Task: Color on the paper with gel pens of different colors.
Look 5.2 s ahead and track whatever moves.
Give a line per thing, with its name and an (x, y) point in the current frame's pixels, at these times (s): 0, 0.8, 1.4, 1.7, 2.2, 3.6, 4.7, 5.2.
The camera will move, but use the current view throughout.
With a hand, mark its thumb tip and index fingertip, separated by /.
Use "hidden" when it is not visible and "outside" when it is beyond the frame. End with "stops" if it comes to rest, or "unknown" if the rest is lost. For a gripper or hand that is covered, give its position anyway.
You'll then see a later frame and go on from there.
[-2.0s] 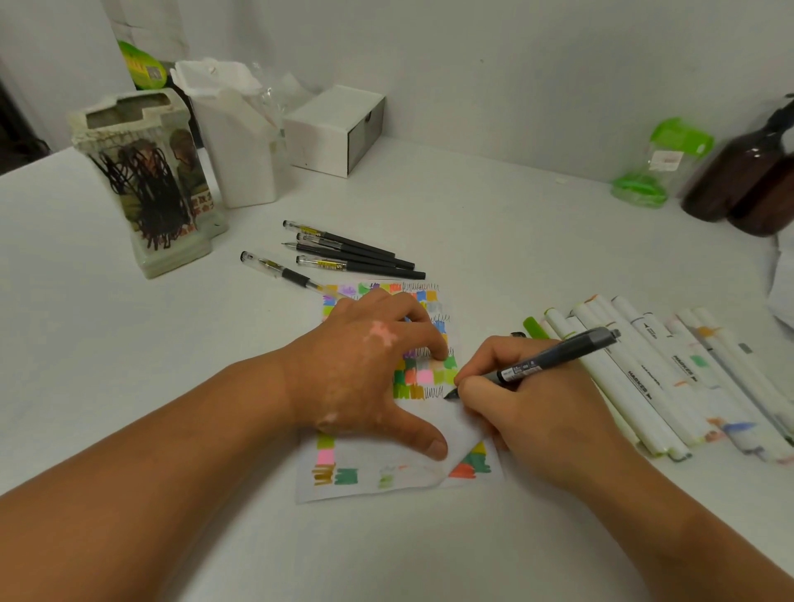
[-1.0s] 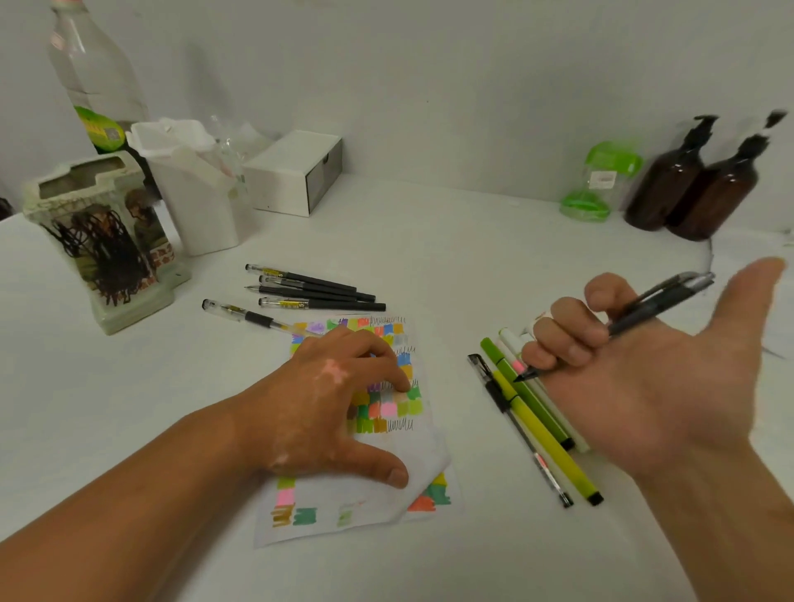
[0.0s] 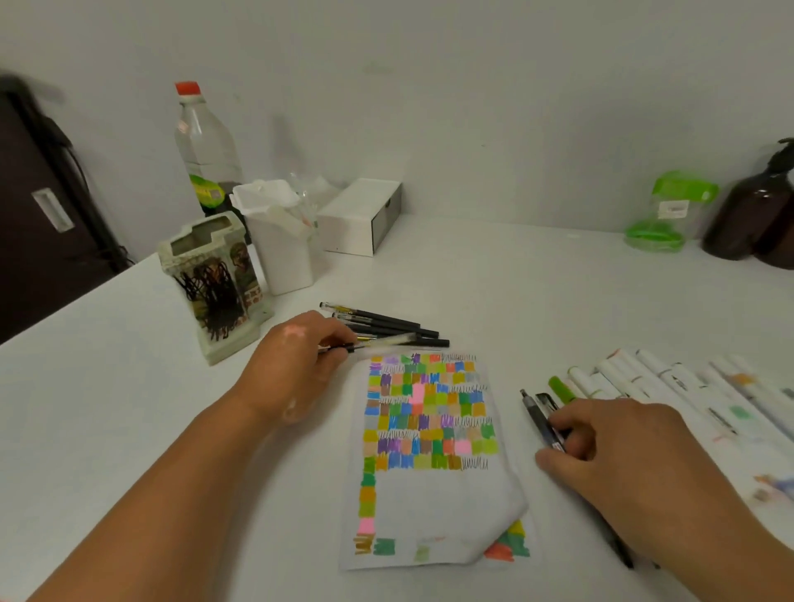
clear gel pen with black grip: (360, 346) (527, 404) (545, 408) (580, 416) (554, 432) (606, 407) (583, 396) (587, 372)
left hand: (342, 347)/(358, 337) (492, 410)/(485, 415) (496, 414)/(487, 425) (512, 442)/(498, 418) (488, 509)/(473, 412) (440, 413)/(435, 384) (488, 426)/(487, 399) (504, 425)/(502, 395)
right hand: (532, 445)/(534, 422) (495, 419)/(503, 406) (497, 410)/(504, 408) (522, 411)/(531, 419) (485, 455)/(484, 453) (521, 409)/(534, 421) (529, 408)/(513, 401) (546, 394)/(525, 369)

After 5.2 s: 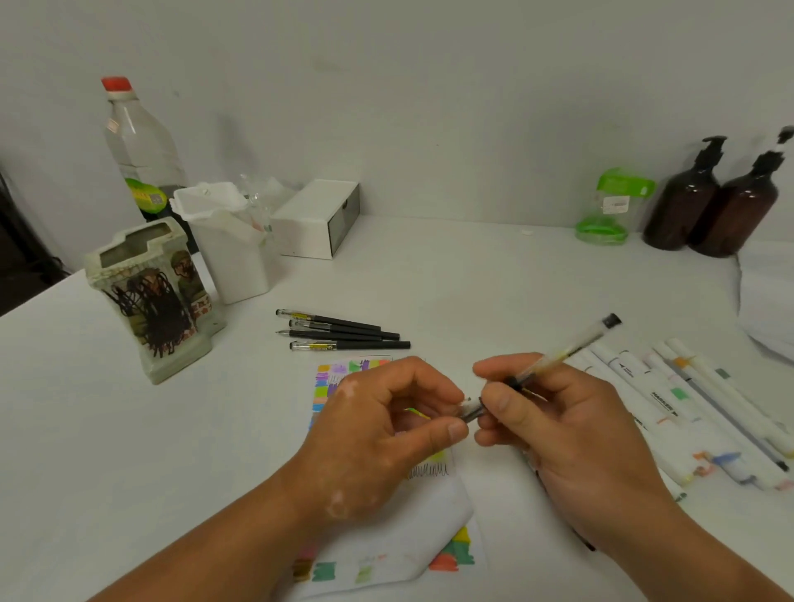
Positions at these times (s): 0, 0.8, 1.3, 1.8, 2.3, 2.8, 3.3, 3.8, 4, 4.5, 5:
clear gel pen with black grip: (536, 370) (497, 428) (473, 431) stops
black gel pen with clear cap: (350, 345) (356, 352) (406, 356) (470, 407) (544, 406) (425, 420) (402, 451) (406, 456) (406, 454) (445, 417) (438, 421)
left hand: (462, 426)/(460, 396) (338, 346)/(343, 333) (387, 366)/(398, 368) (456, 420)/(449, 416) (341, 548)/(363, 444) (350, 549)/(350, 444) (348, 548)/(348, 441) (350, 548)/(350, 439) (350, 546)/(350, 441) (289, 450)/(300, 423) (310, 460)/(322, 424)
right hand: (499, 394)/(479, 369) (492, 433)/(497, 425) (461, 406)/(472, 374) (443, 423)/(448, 406) (504, 415)/(488, 415) (349, 462)/(349, 474) (344, 490)/(332, 494) (345, 494)/(341, 500) (349, 492)/(347, 503) (366, 435)/(373, 447) (391, 428)/(379, 429)

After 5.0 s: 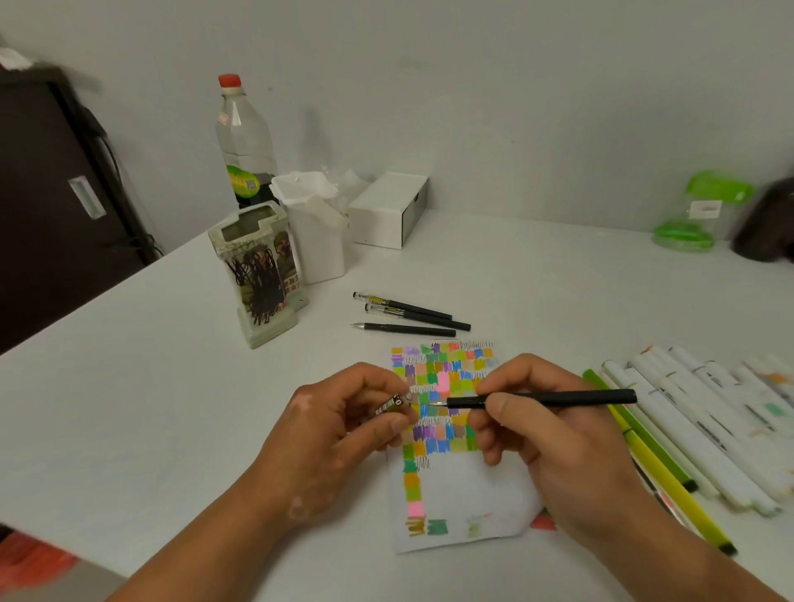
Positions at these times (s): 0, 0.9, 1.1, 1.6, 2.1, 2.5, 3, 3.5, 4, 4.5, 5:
black gel pen with clear cap: (536, 400) (469, 406) (575, 332) (556, 419) (564, 431) (553, 427) (536, 422) stops
capless black gel pen: (404, 329) (404, 329) (404, 329) (404, 329) (404, 325) (493, 365) (520, 395) (478, 418) (483, 416) (537, 389) (463, 417)
left hand: (406, 424)/(416, 394) (427, 435)/(440, 403) (461, 479)/(448, 418) (417, 412)/(411, 388) (370, 320)/(378, 321) (444, 375)/(460, 369) (427, 480)/(422, 393) (430, 485)/(424, 395) (429, 487)/(423, 396) (429, 470)/(424, 388) (401, 441)/(409, 427)
right hand: (486, 403)/(476, 401) (439, 416)/(425, 398) (543, 320)/(542, 300) (527, 402)/(531, 381) (523, 386)/(532, 368) (475, 385)/(479, 358) (470, 399)/(449, 409) (420, 434)/(420, 439) (427, 440)/(427, 447) (496, 397)/(489, 402) (443, 430)/(438, 401)

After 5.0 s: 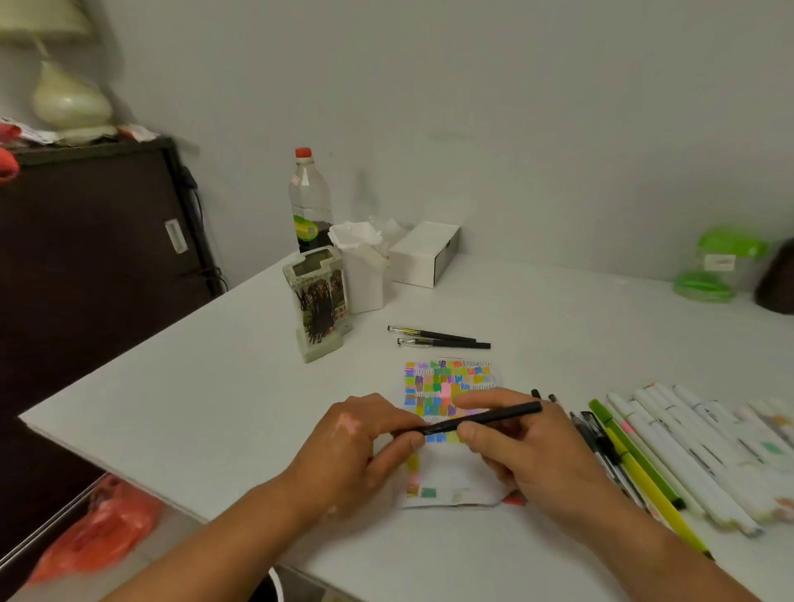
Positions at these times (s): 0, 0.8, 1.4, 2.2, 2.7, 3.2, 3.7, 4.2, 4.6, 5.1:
capless black gel pen: (474, 420) outside hidden hidden hidden hidden hidden hidden hidden hidden
black gel pen with clear cap: (444, 344) (444, 344) (444, 344) (444, 344) (444, 344) (444, 344) (445, 340) (504, 353) (515, 379) (571, 389)
left hand: (423, 434)/(431, 426) outside outside outside outside (311, 424)/(320, 427) (424, 348)/(431, 334) (470, 354)/(482, 352) (494, 382)/(504, 386) (470, 395)/(468, 383)
right hand: (457, 427)/(454, 403) outside outside outside outside (468, 490)/(468, 489) (520, 395)/(521, 395) (516, 375)/(523, 353) (495, 381)/(492, 370) (553, 386)/(544, 381)

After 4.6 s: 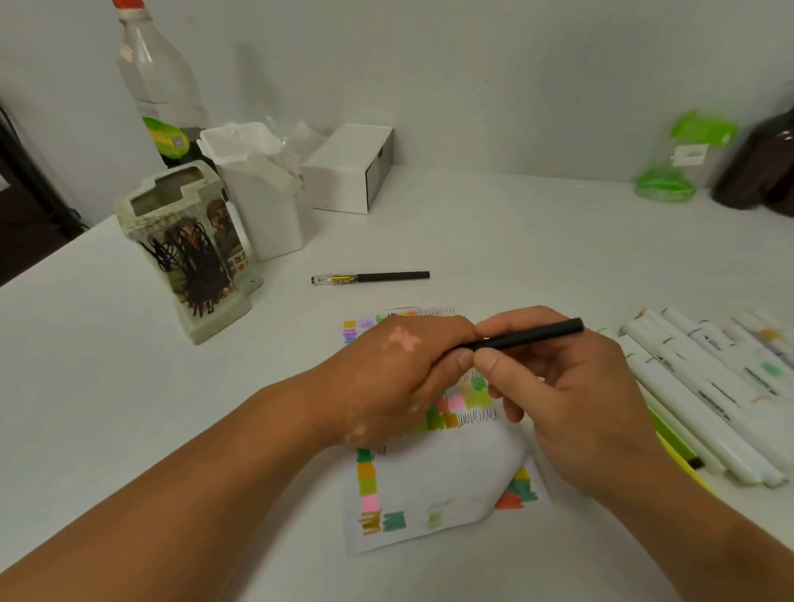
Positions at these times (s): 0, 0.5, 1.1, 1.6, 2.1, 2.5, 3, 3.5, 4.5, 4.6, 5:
black gel pen with clear cap: (499, 343) (580, 349) (500, 402) (495, 410) (502, 401) (584, 353) (613, 333) (543, 349) (542, 395) (539, 391) (499, 355)
black gel pen with clear cap: (371, 277) (371, 277) (371, 277) (371, 277) (371, 277) (371, 277) (371, 277) (371, 277) (372, 289) (377, 277) (457, 306)
left hand: (470, 349)/(479, 347) (436, 368)/(430, 348) (431, 408)/(429, 357) (430, 417)/(434, 359) (428, 418)/(432, 362) (407, 333)/(415, 320) (458, 356)/(468, 318) (480, 374)/(479, 339) (363, 286)/(365, 278) (364, 274)/(368, 268) (454, 313)/(463, 319)
right hand: (475, 352)/(472, 340) (556, 348)/(543, 344) (429, 419)/(426, 430) (431, 435)/(422, 434) (436, 424)/(438, 435) (500, 359)/(506, 372) (550, 342)/(551, 346) (497, 355)/(498, 346) (516, 382)/(511, 341) (513, 388)/(509, 344) (516, 364)/(522, 337)

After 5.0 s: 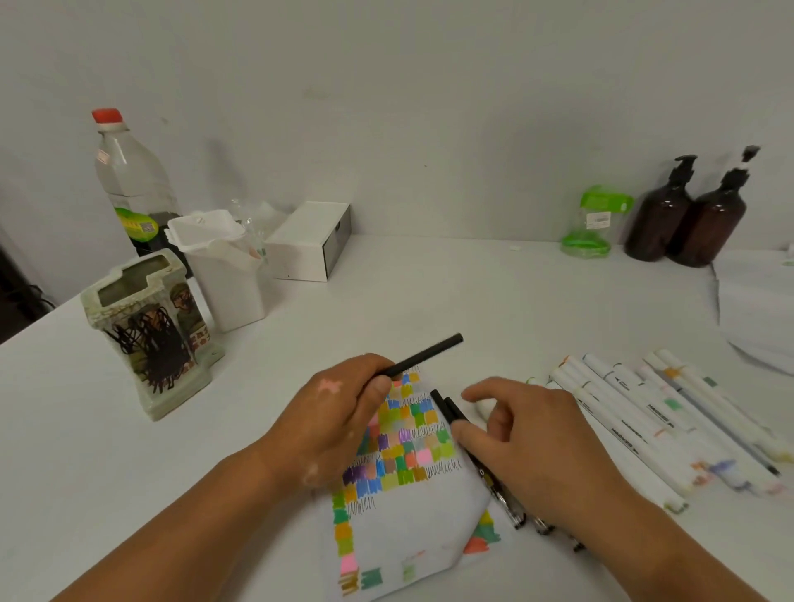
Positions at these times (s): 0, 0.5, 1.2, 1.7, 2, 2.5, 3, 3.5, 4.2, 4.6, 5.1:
black gel pen with clear cap: (397, 369) (450, 409) (448, 459) (442, 461) (444, 465) (486, 432) (529, 390) (480, 405) (463, 403) (557, 335) (488, 444)
left hand: (391, 376)/(404, 380) (438, 415)/(444, 415) (389, 468)/(379, 424) (389, 470)/(380, 424) (389, 469)/(381, 424) (387, 447)/(373, 408) (394, 408)/(404, 394) (414, 433)/(427, 411) (441, 444)/(423, 410) (422, 426)/(406, 399) (395, 435)/(387, 391)
right hand: (450, 418)/(456, 392) (435, 415)/(441, 411) (390, 487)/(388, 491) (389, 488)/(384, 487) (391, 489)/(385, 487) (424, 448)/(425, 457) (474, 397)/(475, 400) (434, 421)/(434, 411) (425, 417)/(428, 418) (532, 336)/(521, 326) (471, 439)/(469, 406)

